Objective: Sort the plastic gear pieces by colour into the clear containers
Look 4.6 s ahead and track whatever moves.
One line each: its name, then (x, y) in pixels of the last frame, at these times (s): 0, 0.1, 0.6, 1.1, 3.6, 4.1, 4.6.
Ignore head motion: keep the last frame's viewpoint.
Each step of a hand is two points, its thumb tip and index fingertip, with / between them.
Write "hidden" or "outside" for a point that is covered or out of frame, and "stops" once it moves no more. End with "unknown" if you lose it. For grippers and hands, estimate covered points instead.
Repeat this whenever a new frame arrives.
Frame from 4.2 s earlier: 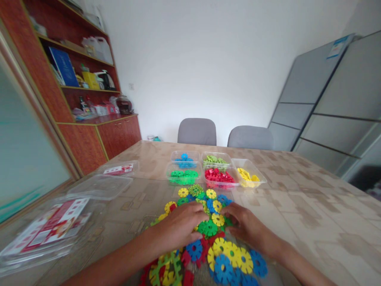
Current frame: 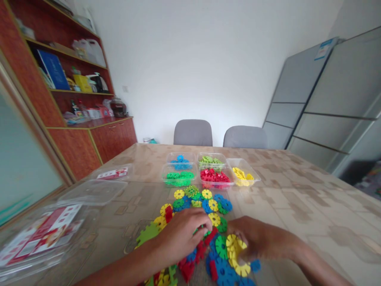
bunch of yellow gears: (237, 253) (237, 251) (240, 256) (250, 177) hidden hidden hidden
left hand: (204, 230)/(210, 235) (204, 233)/(211, 237) (203, 230)/(209, 236) (197, 220)/(203, 225) outside unknown
right hand: (240, 264)/(229, 249) (241, 261)/(227, 245) (247, 281)/(248, 262) (244, 180)/(252, 185) (198, 259)/(191, 250) (196, 256)/(181, 242) (199, 231)/(195, 231)

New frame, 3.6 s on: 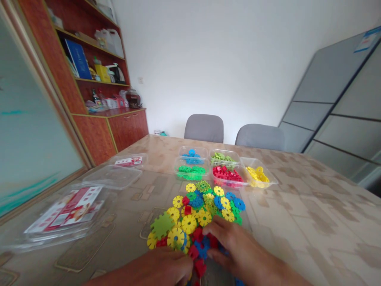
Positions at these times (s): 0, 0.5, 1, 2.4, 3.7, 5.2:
red plastic piece: hidden hidden hidden (218, 252) (231, 224) hidden
right hand: (210, 255)/(204, 245) (209, 251)/(194, 235) (213, 227)/(208, 226) (214, 266)/(206, 259) (229, 232)/(225, 227) (233, 229)/(221, 219)

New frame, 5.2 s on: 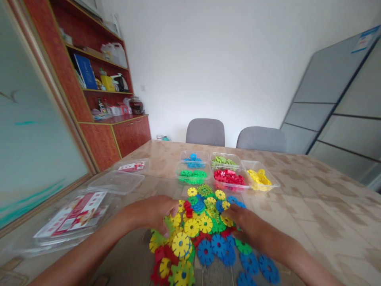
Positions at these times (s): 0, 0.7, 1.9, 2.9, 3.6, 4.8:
large light green gear: (163, 231) (179, 270) (201, 234) (233, 163) hidden hidden
left hand: (165, 236)/(171, 219) (187, 259)/(193, 254) (197, 251)/(209, 231) (203, 221)/(213, 195) (188, 213)/(197, 197) (191, 253)/(194, 245)
right hand: (235, 233)/(223, 223) (229, 225)/(230, 231) (214, 227)/(216, 239) (231, 162)/(231, 164) (224, 162)/(224, 159) (214, 234)/(207, 229)

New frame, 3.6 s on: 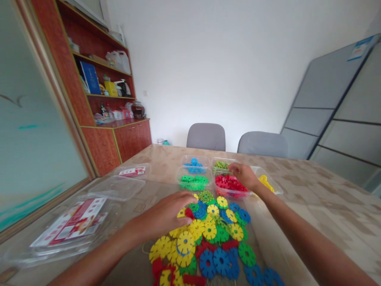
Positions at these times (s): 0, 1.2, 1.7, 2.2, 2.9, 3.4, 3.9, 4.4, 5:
bunch of yellow gears: hidden (190, 266) (190, 269) (179, 238) (181, 243) (193, 239) (198, 242) (197, 231) (206, 228)
bunch of yellow gears: hidden hidden (221, 238) (221, 246) (211, 253) (209, 250) (215, 250) (213, 238) (212, 241)
left hand: (190, 222)/(199, 204) (193, 265)/(196, 256) outside/(194, 261) (180, 241)/(182, 236) (175, 252)/(185, 241) (187, 245)/(199, 237) (189, 249)/(194, 235) (190, 234)/(191, 233) (207, 243)/(199, 223)
right hand: (226, 168)/(225, 165) (217, 244)/(209, 239) (222, 233)/(213, 233) (221, 244)/(213, 247) (219, 256)/(214, 252) (214, 254)/(209, 241) (221, 252)/(222, 245) (219, 239)/(221, 238) (211, 235)/(213, 232)

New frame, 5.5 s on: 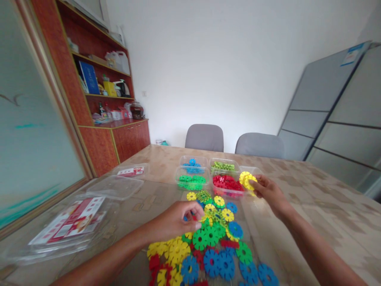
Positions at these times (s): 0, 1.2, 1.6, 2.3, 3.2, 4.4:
bunch of blue gears: (190, 269) (190, 269) (189, 270) (211, 262) (216, 265) (223, 275)
bunch of blue gears: (267, 275) (267, 275) (256, 279) outside outside (266, 271)
left hand: (200, 225)/(202, 221) (182, 240)/(186, 231) (186, 285)/(196, 263) (208, 280)/(214, 259) (208, 279)/(212, 262) outside/(235, 264)
right hand: (248, 178)/(250, 181) (236, 235)/(232, 234) (254, 284)/(246, 270) outside outside (279, 279)/(262, 261)

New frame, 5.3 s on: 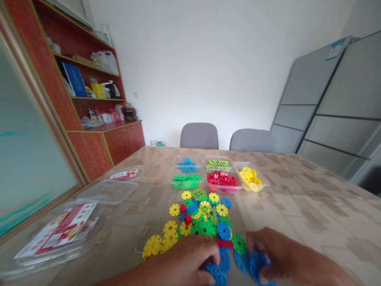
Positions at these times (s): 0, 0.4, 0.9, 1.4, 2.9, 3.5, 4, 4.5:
bunch of blue gears: (217, 270) (217, 261) (189, 183) (186, 162) hidden hidden hidden hidden
bunch of blue gears: (260, 267) (249, 259) (216, 198) (193, 162) hidden hidden hidden hidden
light green gears: hidden hidden hidden hidden hidden (191, 207) (188, 208) (195, 223)
light green gears: hidden hidden hidden hidden (211, 226) (213, 228) (222, 218) (205, 222)
left hand: outside/(217, 272) (208, 272)/(214, 258) (192, 185)/(188, 184) (184, 157)/(185, 157) (195, 215)/(199, 196) (190, 217)/(196, 198) (189, 204)/(187, 213) (199, 212)/(201, 211)
right hand: (271, 285)/(255, 265) (254, 270)/(248, 259) (209, 195)/(213, 194) (201, 160)/(200, 157) (215, 216)/(208, 201) (212, 244)/(203, 220) (221, 222)/(217, 221) (210, 217)/(205, 220)

